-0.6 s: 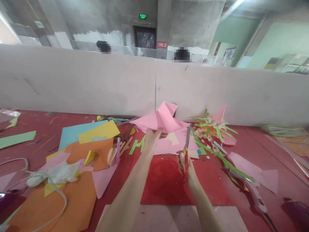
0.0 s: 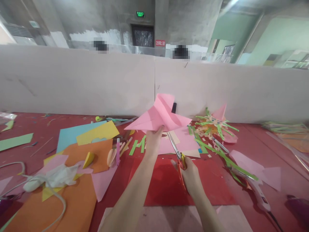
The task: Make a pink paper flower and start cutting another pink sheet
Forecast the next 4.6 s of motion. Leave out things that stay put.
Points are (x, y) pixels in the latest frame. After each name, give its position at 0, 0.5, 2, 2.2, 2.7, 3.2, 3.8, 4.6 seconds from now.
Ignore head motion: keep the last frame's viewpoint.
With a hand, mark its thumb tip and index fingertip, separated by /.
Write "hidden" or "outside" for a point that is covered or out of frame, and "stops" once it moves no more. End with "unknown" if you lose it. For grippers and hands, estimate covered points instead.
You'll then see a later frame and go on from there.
scissors with red and yellow handles: (179, 157) (180, 158) (202, 153) (201, 153) (202, 153) (202, 153) (189, 156) (184, 157)
folded pink paper sheet: (160, 116) (168, 119) (179, 137) (180, 136) (181, 136) (181, 136) (167, 124) (174, 125)
left hand: (163, 127)/(162, 124) (169, 130)/(168, 128) (184, 143)/(183, 145) (185, 143)/(184, 146) (184, 143)/(183, 144) (184, 144)/(183, 142) (169, 129)/(167, 126) (177, 132)/(177, 129)
right hand: (175, 163)/(179, 165) (174, 164)/(179, 169) (193, 154)/(190, 151) (193, 154)/(190, 151) (195, 154)/(189, 150) (193, 154)/(189, 151) (182, 157)/(177, 165) (178, 159)/(176, 168)

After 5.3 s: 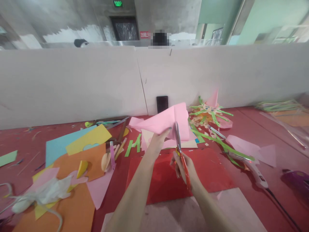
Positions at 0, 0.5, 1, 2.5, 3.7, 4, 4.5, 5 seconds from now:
folded pink paper sheet: (166, 121) (154, 115) (151, 113) hidden (163, 114) (153, 114) (154, 113) (164, 114)
left hand: (171, 129)/(170, 122) (155, 121)/(152, 117) (152, 120)/(146, 114) unknown
right hand: (174, 153)/(174, 163) (171, 157)/(174, 163) (169, 160)/(176, 165) (172, 155)/(172, 164) stops

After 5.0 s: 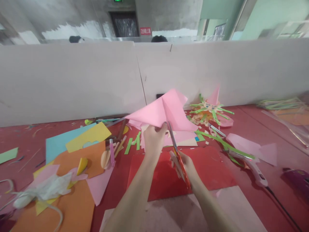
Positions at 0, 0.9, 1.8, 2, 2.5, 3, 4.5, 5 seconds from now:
scissors with red and yellow handles: (175, 150) (176, 149) (176, 149) (177, 149) (177, 149) (176, 148) hidden (180, 145)
folded pink paper sheet: (163, 112) (163, 113) (162, 112) (163, 112) (164, 112) (163, 112) (169, 120) (167, 119)
left hand: (167, 124)/(166, 131) (167, 123)/(166, 130) (167, 123)/(166, 133) (168, 123)/(166, 134) (168, 123)/(167, 132) (166, 123)/(166, 129) (175, 131)/(172, 135) (173, 130)/(173, 138)
right hand: (171, 153)/(173, 162) (173, 153)/(172, 162) (173, 153)/(173, 163) (173, 153)/(174, 163) (172, 153)/(176, 164) (171, 154)/(178, 165) unknown

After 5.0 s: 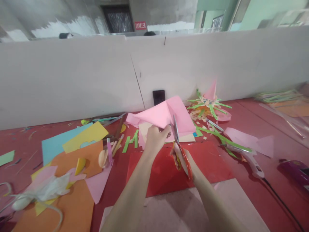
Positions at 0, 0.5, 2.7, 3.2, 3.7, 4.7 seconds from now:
left hand: (169, 127)/(170, 134) (170, 127)/(170, 135) (167, 122)/(164, 132) (165, 120)/(163, 124) (169, 124)/(166, 133) (169, 124)/(167, 130)

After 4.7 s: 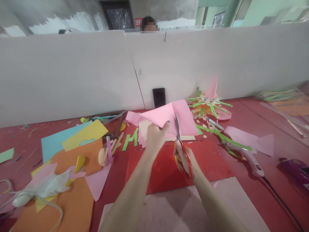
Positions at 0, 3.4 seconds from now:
folded pink paper sheet: (166, 117) (166, 125)

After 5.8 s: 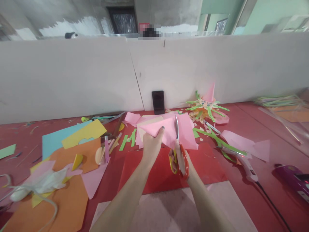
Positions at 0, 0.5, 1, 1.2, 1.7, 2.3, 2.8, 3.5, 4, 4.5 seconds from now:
scissors with red and yellow handles: (178, 141) (177, 141) (180, 141) (181, 140) (171, 139) (185, 122) (184, 125) (177, 140) stops
folded pink paper sheet: (164, 128) (164, 128) (164, 129) (162, 131) (156, 155) (156, 156) (156, 158) (153, 168) (159, 169) (162, 172)
curved pink paper offcut: hidden hidden (184, 133) (184, 133) (184, 133) (176, 133) (186, 123) stops
left hand: (164, 128)/(163, 131) (164, 128)/(163, 130) (163, 127)/(162, 129) (160, 126)/(158, 127) (153, 146)/(155, 142) (154, 146)/(157, 143) (149, 143)/(157, 144) (154, 144)/(155, 152) (156, 145)/(158, 150) (160, 148)/(163, 151)

